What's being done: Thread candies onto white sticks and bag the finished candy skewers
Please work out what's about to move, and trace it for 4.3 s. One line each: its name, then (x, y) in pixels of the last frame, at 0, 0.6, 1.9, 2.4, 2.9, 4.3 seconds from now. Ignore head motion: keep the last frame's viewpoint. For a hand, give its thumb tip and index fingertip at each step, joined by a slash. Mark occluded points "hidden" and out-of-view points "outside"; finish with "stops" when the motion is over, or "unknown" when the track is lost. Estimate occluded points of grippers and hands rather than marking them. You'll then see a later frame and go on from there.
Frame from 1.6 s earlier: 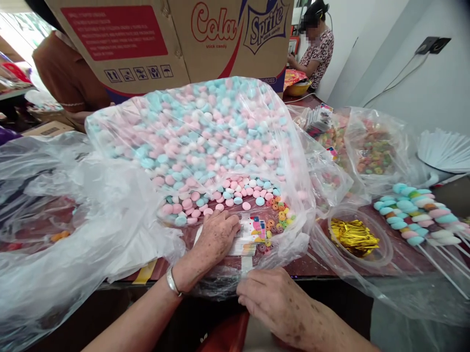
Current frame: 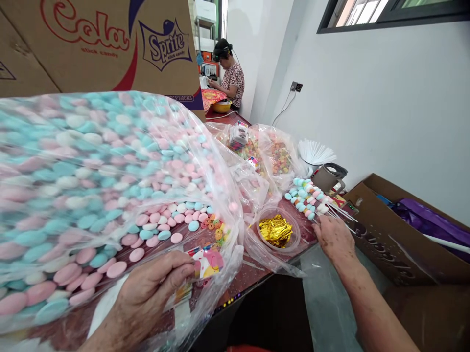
clear printed candy wrapper: (198, 267) (196, 266) (198, 266) (194, 266) (193, 261) (186, 277)
left hand: (191, 268)/(194, 273) (192, 267)/(193, 272) (192, 268)/(195, 270) (189, 268)/(193, 270) (184, 264)/(186, 266) (176, 271)/(183, 280)
right hand: (316, 221)/(316, 223) (324, 215)/(322, 215) (301, 177)/(304, 182) (285, 177)/(289, 182) (319, 183)/(319, 189) (270, 241)/(257, 240)

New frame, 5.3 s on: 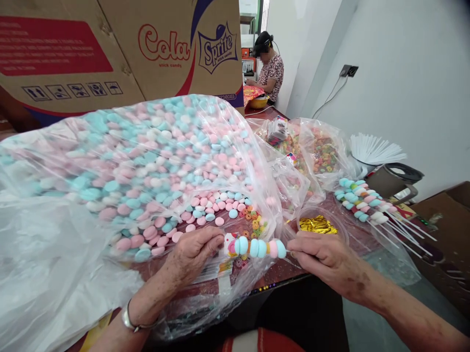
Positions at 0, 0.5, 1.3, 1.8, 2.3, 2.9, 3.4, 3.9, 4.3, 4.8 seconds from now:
clear printed candy wrapper: (225, 248) (228, 247) (216, 246) (217, 245) (215, 248) (221, 245) (221, 244) (218, 242) (220, 247) (202, 230)
mostly blue candy skewer: (261, 248) (256, 244) (252, 243) (256, 237) (256, 241) (248, 247) (244, 248) (247, 248) (244, 252) (241, 241)
left hand: (219, 237)/(223, 241) (224, 239)/(225, 248) (213, 239)/(212, 245) (213, 245)/(219, 248) (210, 245)/(216, 245) (222, 240)/(216, 246) (220, 237)/(223, 240) (222, 237)/(221, 243) (219, 239)/(217, 248) (196, 221)/(194, 229)
right hand: (297, 247)/(292, 259) (292, 246)/(281, 250) (287, 247)/(280, 253) (291, 247)/(284, 251) (292, 248)/(282, 251) (279, 257)/(266, 260) (273, 257)/(261, 262) (273, 259)/(262, 263) (270, 261)/(259, 264) (269, 256)/(259, 257)

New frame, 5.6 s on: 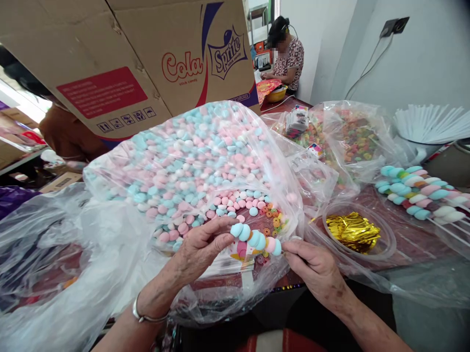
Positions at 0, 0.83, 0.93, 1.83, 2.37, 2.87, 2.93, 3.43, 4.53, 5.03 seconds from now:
clear printed candy wrapper: (235, 250) (238, 255) (239, 255) (247, 246) (248, 248) (240, 244) (238, 242) (232, 243) (237, 246) (236, 244)
mostly blue candy skewer: (256, 240) (254, 242) (255, 242) (254, 212) (250, 217) (252, 211) (259, 212) (268, 234) (269, 242) (262, 247)
left hand: (233, 236)/(241, 225) (236, 233)/(240, 225) (237, 233)/(242, 228) (245, 251)/(244, 255) (241, 252)/(245, 257) (231, 243)/(235, 243) (227, 241)/(232, 241) (224, 243)/(233, 238) (231, 243)/(233, 251) (236, 246)/(245, 245)
right hand: (289, 254)/(278, 254) (284, 256)/(272, 254) (283, 256)/(271, 253) (262, 245)/(257, 245) (262, 243)/(258, 251) (275, 233)/(263, 230) (281, 236)/(270, 229) (302, 245)/(289, 241) (304, 243)/(295, 240) (289, 251)/(283, 256)

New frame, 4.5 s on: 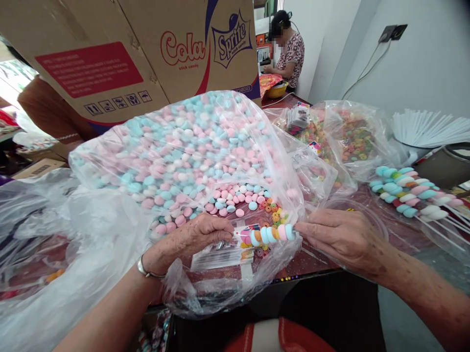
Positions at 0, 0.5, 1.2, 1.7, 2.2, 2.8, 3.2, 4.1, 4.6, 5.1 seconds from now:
clear printed candy wrapper: (238, 239) (237, 237) (228, 214) (212, 217) (226, 205) (224, 211) (238, 209) (268, 247) (273, 229) (264, 207)
mostly blue candy skewer: (272, 235) (263, 240) (256, 227) (243, 232) (237, 217) (224, 211) (236, 205) (268, 247) (276, 229) (264, 207)
left hand: (232, 236)/(234, 243) (238, 238)/(246, 237) (218, 226)/(219, 219) (202, 194)/(214, 191) (249, 213)/(250, 211) (217, 179)/(217, 183) (252, 201)/(254, 214) (263, 256)/(263, 258) (246, 241)/(251, 245) (257, 224)/(250, 242)
right hand: (307, 235)/(296, 233) (290, 243)/(284, 249) (281, 241)/(274, 249) (268, 246)/(260, 251) (252, 239)/(252, 251) (255, 247)/(250, 251) (256, 244)/(252, 258) (280, 252)/(271, 249) (321, 211)/(313, 217) (344, 208)/(338, 213)

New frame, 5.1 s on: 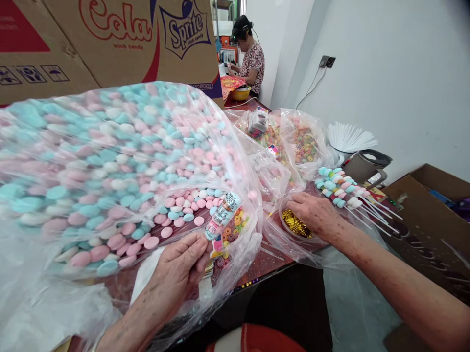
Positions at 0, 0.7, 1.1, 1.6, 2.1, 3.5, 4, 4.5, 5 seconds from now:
clear printed candy wrapper: (221, 217) (241, 222) (233, 216) hidden hidden (151, 236) outside hidden hidden
mostly blue candy skewer: (221, 217) (242, 221) (233, 216) hidden hidden (151, 236) outside hidden hidden
gold twist tie: hidden (218, 237) (220, 243) hidden hidden (152, 261) hidden hidden hidden
clear printed candy wrapper: (156, 274) (156, 274) (156, 274) (156, 274) (156, 274) (156, 274) (156, 274) (156, 274) (188, 266)
left hand: (212, 238)/(204, 260) (223, 244)/(223, 259) (221, 241)/(219, 242) (214, 223)/(218, 217) unknown
right hand: (296, 208)/(292, 213) (231, 236)/(229, 247) (224, 240)/(218, 248) (221, 257)/(223, 253) (219, 256)/(218, 256) (164, 253)/(163, 266) (171, 290)/(174, 297) (215, 245)/(210, 243) (212, 241)/(204, 234)

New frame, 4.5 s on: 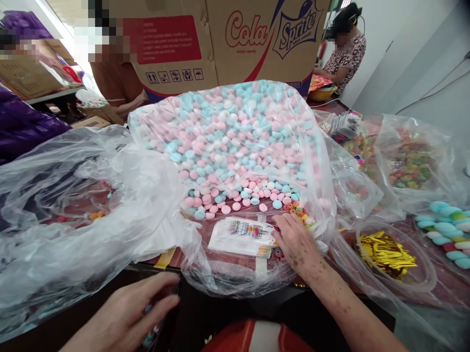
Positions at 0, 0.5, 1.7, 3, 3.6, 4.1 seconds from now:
clear printed candy wrapper: (245, 232) (268, 232) (315, 223) (279, 224) (287, 227) (286, 226)
pastel candy skewer with green ring: hidden hidden hidden (328, 220) (355, 214) (338, 213)
right hand: (276, 228)/(272, 225) (281, 224)/(275, 215) (338, 221)/(329, 232) (388, 235)/(370, 226) (410, 237)/(386, 227) (390, 236)/(370, 228)

